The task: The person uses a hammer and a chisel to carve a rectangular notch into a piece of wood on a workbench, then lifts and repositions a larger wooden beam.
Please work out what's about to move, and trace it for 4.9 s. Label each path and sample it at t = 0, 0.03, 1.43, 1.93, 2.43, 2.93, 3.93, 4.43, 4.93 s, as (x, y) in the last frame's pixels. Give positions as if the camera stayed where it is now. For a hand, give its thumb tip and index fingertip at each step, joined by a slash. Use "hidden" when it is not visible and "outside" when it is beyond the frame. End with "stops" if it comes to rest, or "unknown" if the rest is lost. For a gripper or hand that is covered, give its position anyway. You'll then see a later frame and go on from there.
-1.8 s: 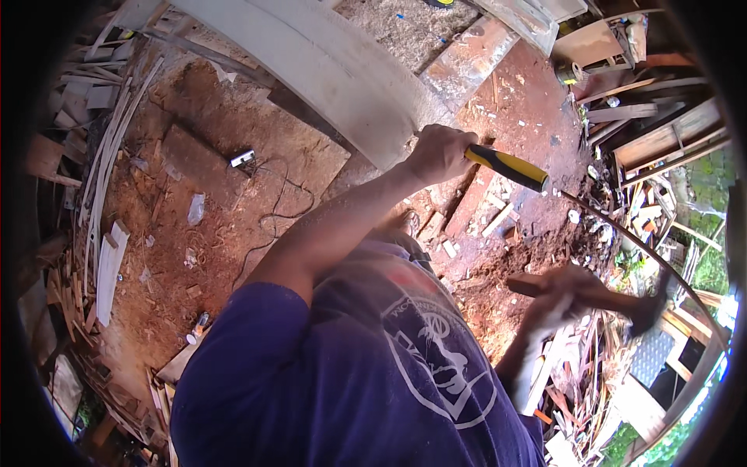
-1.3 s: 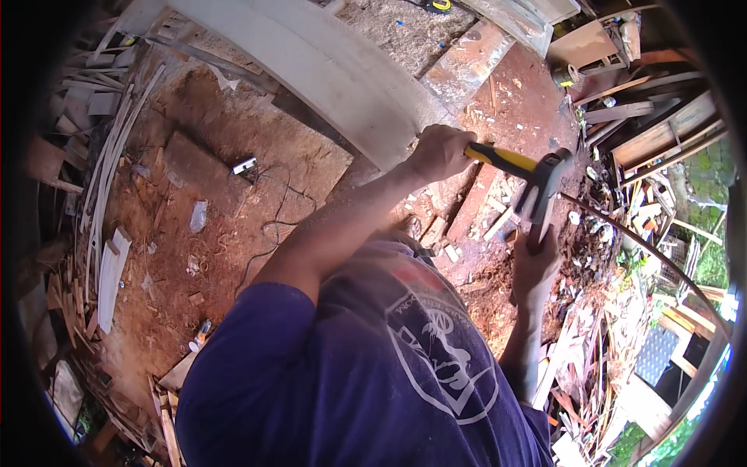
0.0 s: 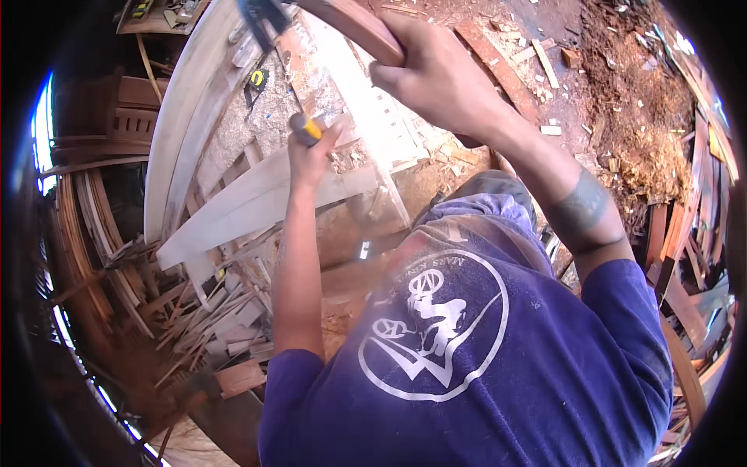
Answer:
claw hammer with wooden handle: (356, 26) (366, 25) (275, 46) (152, 104) (276, 143) (337, 132) (339, 53) (334, 90) (284, 86)
chisel with yellow and black handle: (310, 132) (304, 139) (280, 148) (279, 146) (286, 145) (292, 165) (302, 133) (280, 170) (281, 163)
left hand: (334, 129)/(329, 140) (313, 135)/(310, 147) (300, 132)/(295, 144) (300, 131)/(293, 143) (302, 134)/(296, 145) (309, 146)/(311, 158) (320, 119)/(317, 137) (288, 144)/(290, 161) (298, 141)/(294, 161)
right hand: (382, 66)/(377, 43) (391, 67)/(386, 43) (322, 82)/(321, 62) (272, 117)/(260, 102) (291, 134)/(279, 114) (384, 129)/(374, 119) (385, 86)/(389, 71) (389, 113)/(384, 101) (344, 103)/(338, 88)

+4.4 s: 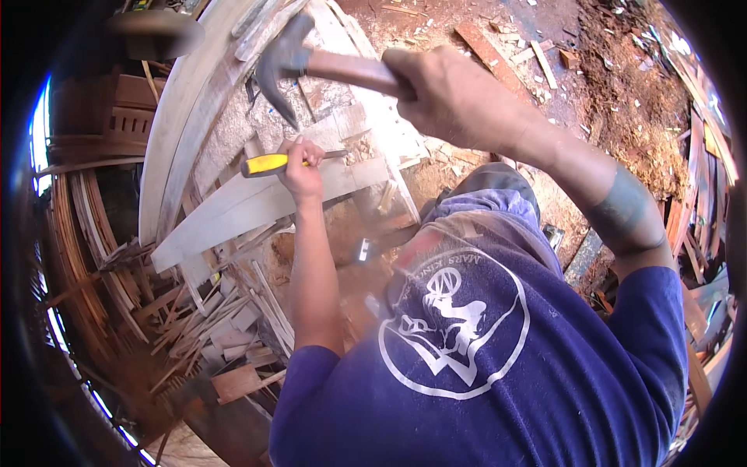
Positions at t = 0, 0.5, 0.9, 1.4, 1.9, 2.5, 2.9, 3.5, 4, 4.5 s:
claw hammer with wooden handle: (356, 71) (300, 64) (228, 59) (208, 87) (246, 106) (262, 65) (274, 80) (309, 91) (341, 133) (323, 126)
chisel with yellow and black handle: (287, 161) (288, 153) (288, 156) (286, 158) (291, 154) (287, 156) (300, 157) (318, 149) (312, 150) (312, 151)
left hand: (296, 134)/(298, 152) (307, 130)/(303, 150) (304, 132)/(302, 153) (302, 134)/(299, 153) (308, 134)/(306, 149) (304, 133)/(301, 153) (320, 136)/(316, 156) (340, 135)/(336, 145) (330, 134)/(328, 151) (327, 133)/(323, 137)
right hand: (413, 96)/(406, 85) (375, 78)/(367, 64) (340, 61)/(339, 56) (329, 75)/(320, 59) (344, 102)/(336, 84) (362, 72)/(356, 60) (369, 86)/(369, 72) (392, 113)/(394, 98) (385, 133)/(373, 109) (368, 128)/(354, 108)

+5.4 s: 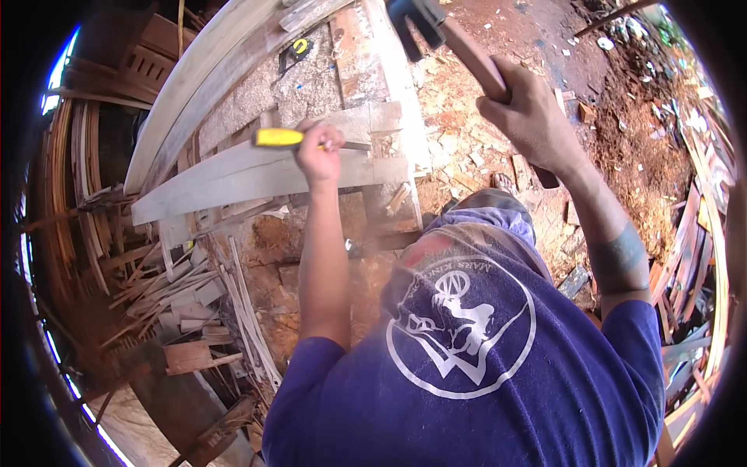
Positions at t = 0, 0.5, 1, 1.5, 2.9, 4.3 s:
claw hammer with wooden handle: (476, 64) (380, 67) (480, 58) (461, 64) (347, 18) (347, 18)
chisel with yellow and black handle: (303, 139) (346, 122) (284, 150) (278, 196) (313, 61) (313, 61)
pale tapered wooden beam with notched end: (259, 173) (259, 173) (259, 173) (259, 173) (303, 160) (240, 69)
left hand: (317, 130)/(314, 144) (367, 119)/(361, 125) (297, 129)/(296, 146) (265, 190)/(266, 187) (428, 219)/(423, 216) (267, 74)/(283, 80)
right hand: (488, 99)/(494, 95) (440, 99)/(444, 84) (490, 102)/(500, 94) (467, 75)/(472, 68) (366, 143)/(360, 144) (353, 2)/(317, 4)

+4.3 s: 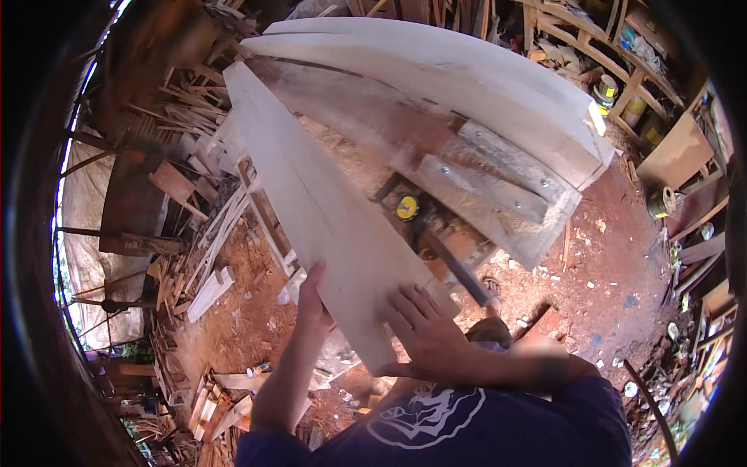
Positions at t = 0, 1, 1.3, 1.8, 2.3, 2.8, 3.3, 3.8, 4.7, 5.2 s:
pale tapered wooden beam with notched end: (321, 204) (397, 129) (410, 127) (424, 121) (417, 109) (419, 117) (415, 114) (395, 137) (407, 116) (437, 99)
left hand: (321, 261)/(340, 255) (461, 165)/(429, 162) (467, 204)/(453, 192) (405, 326)/(410, 316) (399, 329)/(406, 323) (412, 329)/(418, 323) (408, 327)/(412, 320) (482, 242)/(460, 200) (530, 210)/(504, 169) (458, 282)/(456, 269)
right hand: (383, 363)/(389, 303) (535, 204)/(542, 182) (544, 181)/(544, 154) (491, 205)/(499, 165) (506, 168)/(514, 138) (521, 168)/(526, 160) (567, 176)/(555, 171) (532, 204)/(526, 205) (567, 157)/(561, 176) (582, 156)/(579, 174)

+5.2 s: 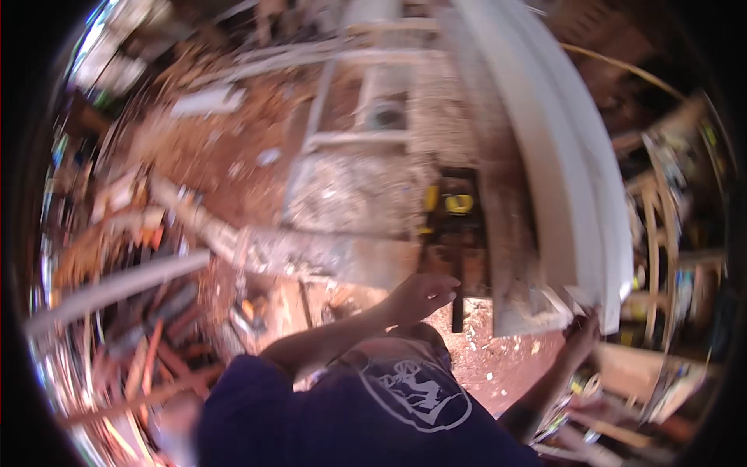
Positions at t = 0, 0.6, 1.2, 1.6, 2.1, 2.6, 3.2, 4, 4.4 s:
pale tapered wooden beam with notched end: (539, 152) (483, 20) stops
large pale tapered wooden beam: (114, 290) (114, 290) (114, 290) (114, 290) (114, 290) (114, 290) (63, 368) (86, 293) (94, 286)
left hand: (452, 298)/(456, 286) (247, 314)/(254, 304) (183, 312)/(186, 309) (147, 292)/(153, 294) (175, 296)/(182, 297) (114, 297)/(120, 310) (94, 304)/(102, 312) (107, 276)/(117, 288) (100, 274)/(110, 287)
right hand: (597, 308)/(582, 314) (341, 204)/(347, 196) (185, 208)/(192, 216) (168, 200)/(175, 202) (117, 200)/(122, 201) (92, 262)/(95, 264) (67, 312)/(71, 322) (67, 296)/(62, 294) (63, 297)/(57, 294)

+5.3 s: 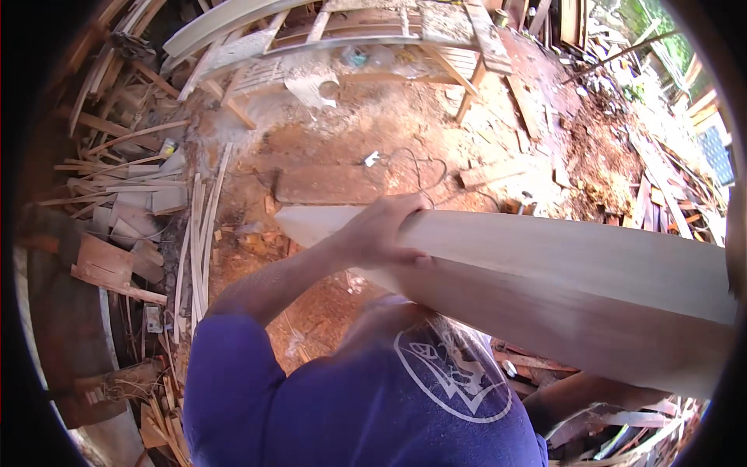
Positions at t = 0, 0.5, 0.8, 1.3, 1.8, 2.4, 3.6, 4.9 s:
large pale tapered wooden beam: (525, 274) (420, 110) (381, 65) (318, 26) (328, 24) (344, 18) (404, 6) (473, 42)
left hand: (432, 267)/(420, 214) (297, 153)/(296, 138) (271, 110)/(271, 115) (232, 77)/(228, 90) (241, 61)/(241, 75) (277, 29)/(276, 41) (353, 54)/(361, 57) (452, 20)/(439, 14)
right hand: (663, 336)/(681, 366) (514, 164)/(550, 162) (477, 99)/(473, 86) (362, 42)/(362, 44) (355, 42)/(352, 50) (359, 30)/(360, 38) (393, 156)/(392, 161) (550, 61)/(545, 69)

